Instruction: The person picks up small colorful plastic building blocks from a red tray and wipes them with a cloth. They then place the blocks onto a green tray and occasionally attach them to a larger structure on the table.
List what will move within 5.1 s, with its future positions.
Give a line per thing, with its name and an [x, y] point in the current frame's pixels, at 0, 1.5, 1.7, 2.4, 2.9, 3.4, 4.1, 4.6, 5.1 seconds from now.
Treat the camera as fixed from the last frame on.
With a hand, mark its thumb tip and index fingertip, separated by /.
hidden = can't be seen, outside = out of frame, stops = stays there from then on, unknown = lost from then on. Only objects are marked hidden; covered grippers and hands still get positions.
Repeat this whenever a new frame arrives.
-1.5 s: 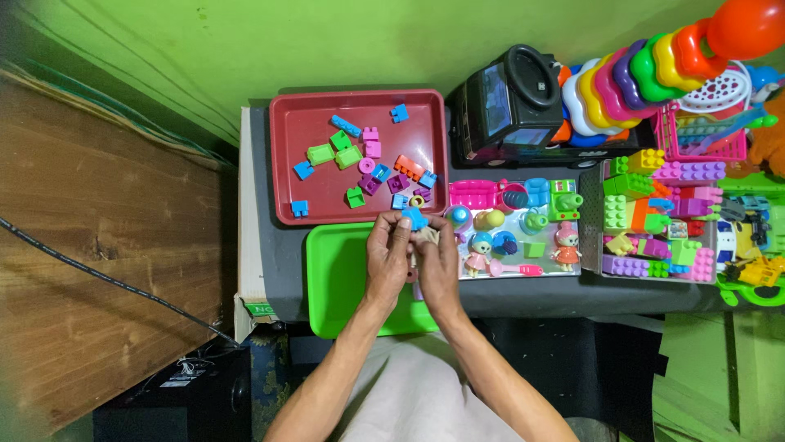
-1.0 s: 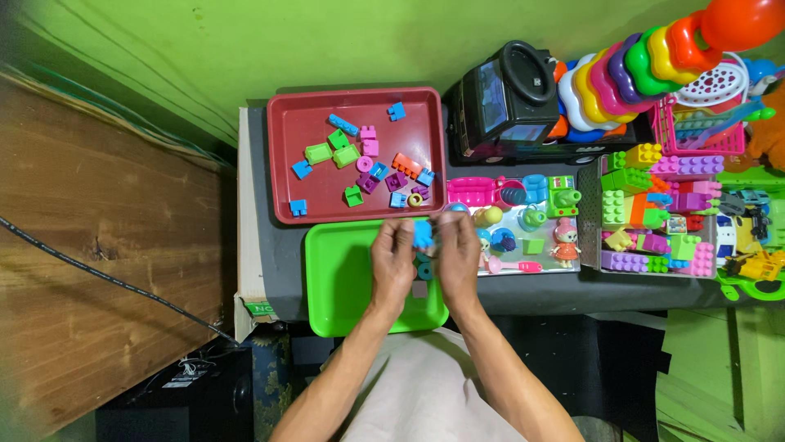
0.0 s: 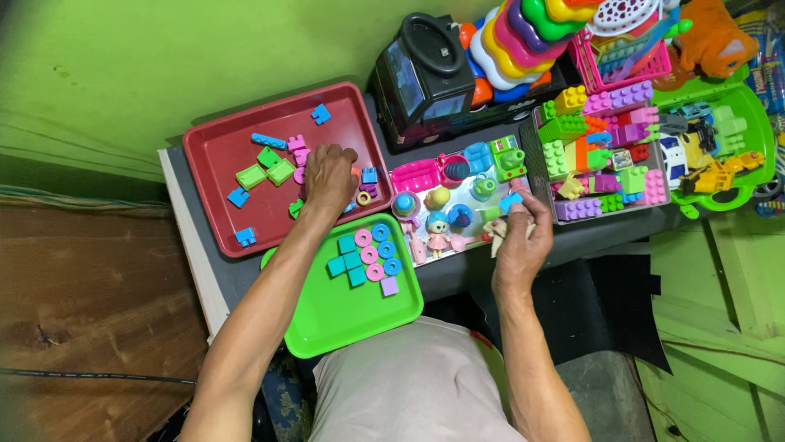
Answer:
blue square block: [512, 203] [345, 196] [357, 191] [367, 210] [396, 200] [389, 197] [393, 199] [378, 223] [374, 214]
beige cloth: [500, 233] hidden hidden [337, 192] stops
long orange block: [355, 172] [328, 199] [332, 203] [352, 226] [366, 224] [360, 219] [358, 223] [361, 217] [350, 228]
left hand: [353, 178]/[354, 160] [325, 187]/[324, 177] [326, 189]/[329, 180] [349, 197]/[352, 194] [360, 201]/[354, 195] [366, 211]/[354, 198] [375, 218]/[359, 207] [370, 221]/[356, 210] [347, 216]/[342, 207]
right hand: [515, 210]/[516, 196] [348, 199]/[347, 181] [362, 199]/[360, 177] [373, 224]/[372, 197] [412, 206]/[400, 186] [401, 199]/[397, 196] [413, 193]/[400, 200] [390, 204]/[393, 216] [372, 222]/[374, 213]

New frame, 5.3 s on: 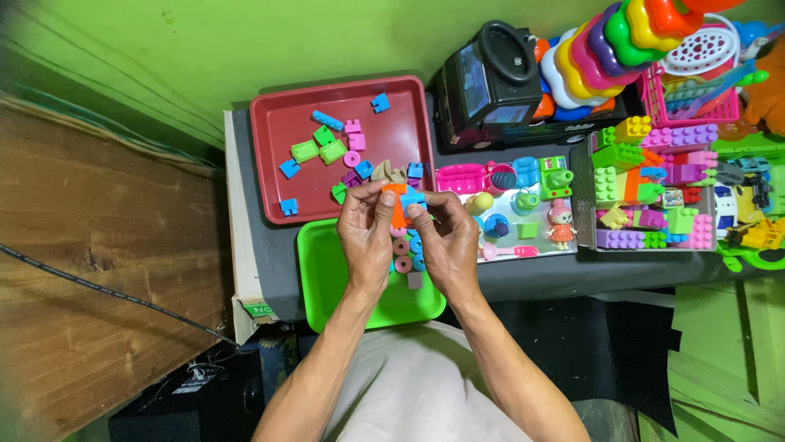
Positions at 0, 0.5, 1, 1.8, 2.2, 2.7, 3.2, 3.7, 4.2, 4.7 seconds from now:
blue square block: [413, 199] [411, 208] [411, 211] [418, 208] [367, 182] [307, 190] [299, 206] [351, 210] [371, 217] [371, 221]
long orange block: [396, 204] [396, 208] [395, 212] [401, 211] [363, 196] [314, 209] [308, 206] [350, 191] [365, 192] [361, 192]
long blue block: [328, 120] [328, 120] [328, 120] [328, 120] [328, 120] [325, 114] [337, 146] [371, 194] [385, 200] [371, 205]
left hand: [392, 195]/[389, 185] [401, 214]/[389, 192] [395, 217]/[387, 196] [412, 218]/[406, 207] [352, 192]/[353, 178] [288, 202]/[294, 182] [289, 191]/[305, 169] [321, 192]/[355, 167] [347, 203]/[368, 175] [338, 209]/[365, 185]
right hand: [412, 208]/[414, 201] [418, 211]/[418, 209] [415, 216]/[418, 200] [423, 211]/[423, 209] [413, 182]/[413, 178] [342, 123]/[341, 107] [351, 151]/[358, 150] [366, 201]/[377, 192] [403, 204]/[401, 198] [389, 212]/[389, 213]

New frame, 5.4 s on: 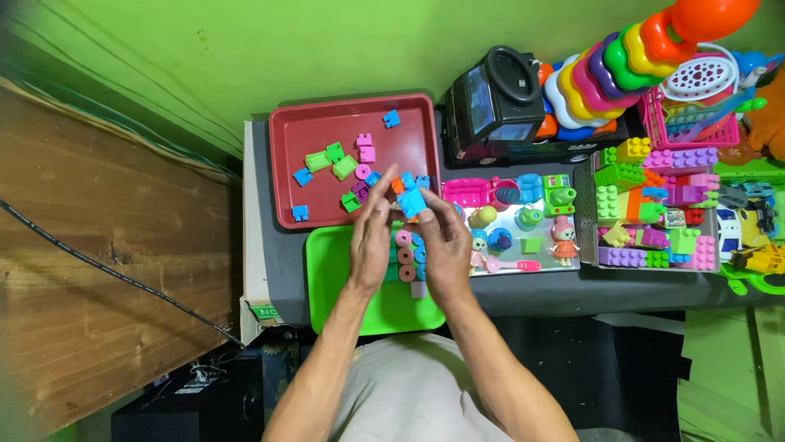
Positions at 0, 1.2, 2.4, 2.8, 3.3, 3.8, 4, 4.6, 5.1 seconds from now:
blue square block: [411, 205] [415, 208] [336, 223] [340, 215] [366, 203] [369, 199] [372, 196] hidden hidden
long orange block: [399, 187] [401, 212] [347, 224] [345, 225] hidden hidden hidden hidden [376, 212]
long blue block: [410, 189] [412, 197] hidden hidden [341, 211] [350, 210] [349, 211] [347, 212] [369, 201]
purple square block: [361, 190] [361, 190] hidden [367, 189] [380, 195] [388, 197] [387, 202] [376, 203] [364, 215]
left hand: [385, 205]/[393, 172] [412, 219]/[400, 186] [317, 223]/[328, 217] [320, 213]/[333, 210] [350, 203]/[355, 199] [367, 201]/[365, 201] [365, 200]/[364, 197] [360, 203]/[361, 194] [345, 213]/[365, 207]
right hand: [422, 212]/[419, 193] [419, 219]/[424, 188] [363, 201]/[354, 182] [364, 191]/[364, 178] [386, 191]/[387, 185] [391, 207]/[399, 184] [387, 212]/[398, 195] [374, 216]/[376, 195] [373, 231]/[383, 204]

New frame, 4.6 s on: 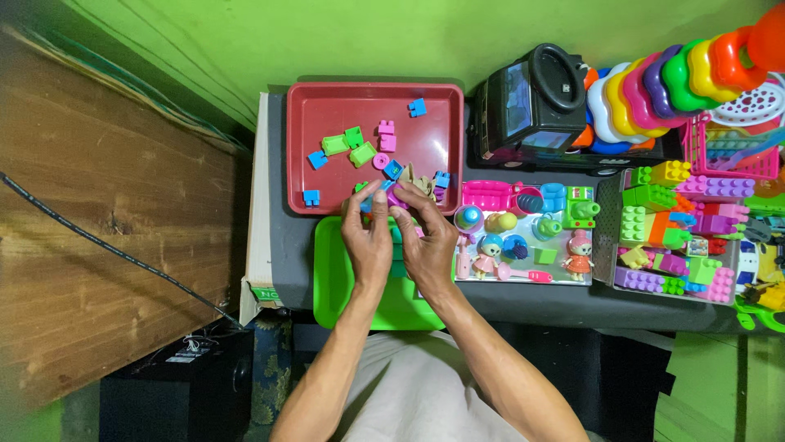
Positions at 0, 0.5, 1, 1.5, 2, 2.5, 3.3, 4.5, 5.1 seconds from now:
blue square block: hidden hidden hidden hidden hidden hidden hidden [472, 179] [570, 201]
beige cloth: [416, 182] [416, 182] [407, 178] [399, 174] [392, 171] [393, 182] stops
long orange block: hidden [393, 205] [374, 209] [380, 197] [391, 192] [385, 193] [352, 195] hidden [561, 170]
long blue block: [368, 205] [391, 195] [367, 203] [371, 191] [385, 185] [378, 188] [346, 188] [461, 171] [555, 189]
purple square block: [395, 196] [379, 206] [355, 213] [368, 206] [379, 199] [371, 199] [334, 193] [490, 188] [583, 211]
blue block with sticker: [392, 169] [392, 169] [393, 167] [391, 174] [424, 180] [422, 184] hidden [454, 157] [454, 157]
small blue studded block: [417, 108] [417, 108] [417, 108] [417, 108] [417, 108] [417, 108] [426, 106] [509, 199] [605, 225]
left hand: [379, 195]/[379, 186] [358, 202]/[379, 198] [334, 206]/[356, 199] [348, 198]/[360, 188] [360, 192]/[371, 181] [356, 195]/[369, 183] [311, 192]/[330, 180] [489, 199]/[462, 169] [576, 222]/[560, 203]
right hand: [393, 210]/[398, 189] [390, 225]/[404, 200] [391, 179]/[401, 155] [385, 188]/[393, 163] [437, 183]/[414, 176] [425, 182]/[428, 191] [417, 132]/[415, 115] [511, 207]/[507, 206] [592, 231]/[585, 224]

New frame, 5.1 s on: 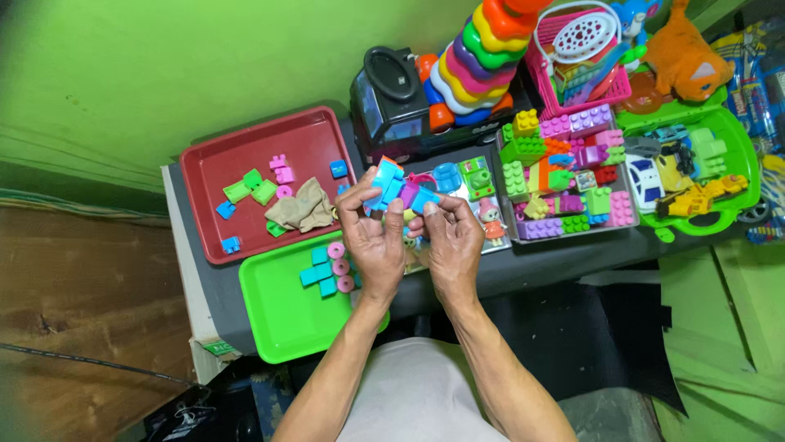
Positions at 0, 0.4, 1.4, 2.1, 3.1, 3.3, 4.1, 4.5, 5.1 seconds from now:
blue square block: [394, 189] [450, 195] [575, 207] hidden hidden [568, 185] [540, 188] hidden hidden
long orange block: [388, 162] [457, 189] hidden [536, 223] hidden hidden hidden [532, 210] [530, 207]
long blue block: [383, 182] [445, 201] [563, 209] [531, 215] [535, 219] [565, 196] [538, 197] [524, 206] [519, 205]
purple square block: [410, 194] [461, 205] [585, 197] [529, 196] [530, 202] [570, 175] [538, 179] [524, 191] [525, 188]
small blue studded block: [424, 201] [486, 204] [609, 185] [527, 183] [525, 189] [571, 159] [537, 165] [523, 177] [526, 175]
left hand: [399, 207]/[378, 195] [452, 217]/[431, 191] [513, 213]/[502, 197] [495, 229]/[484, 213] [453, 236]/[444, 220] [463, 232]/[455, 215] [487, 225]/[476, 210] [509, 222]/[496, 199] [505, 221]/[497, 203]
right hand: [429, 209]/[428, 204] [476, 211]/[488, 191] [598, 195]/[605, 184] [563, 168]/[559, 159] [546, 215]/[555, 207] [578, 199]/[581, 190] [547, 200]/[561, 197] [522, 216]/[540, 203] [555, 221]/[557, 209]

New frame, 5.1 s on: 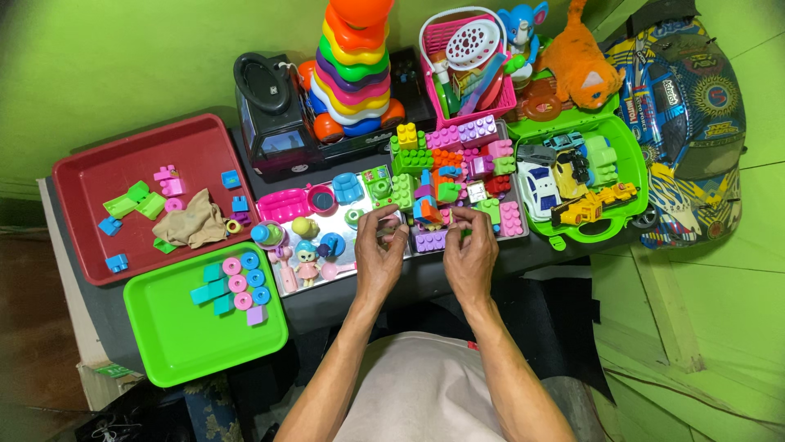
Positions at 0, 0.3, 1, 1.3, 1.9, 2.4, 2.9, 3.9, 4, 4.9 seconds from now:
long blue block: [418, 209] [419, 211] [430, 213] [435, 214] [432, 220] [433, 220] [421, 229] [426, 229] stops
purple square block: [423, 192] [424, 193] [429, 195] [428, 197] [431, 198] [439, 205] [421, 218] stops
small blue studded block: [424, 178] [425, 179] [430, 183] [426, 184] [430, 181] [440, 191] [421, 206] stops
left hand: [404, 227]/[397, 207] [417, 228]/[413, 206] [431, 235]/[430, 208] [425, 235]/[425, 211] [413, 220]/[416, 194] [421, 225]/[428, 201] [406, 239]/[406, 214] [410, 238]/[410, 214] [414, 237]/[416, 214] [416, 240]/[417, 221]
right hand: [454, 225]/[455, 212] [443, 226]/[446, 214] [433, 228]/[441, 214] [431, 226]/[450, 206] [444, 225]/[448, 206] [443, 225]/[453, 205] [432, 236]/[437, 212] [442, 227]/[442, 210] [440, 228]/[442, 211] [449, 212]/[448, 200]

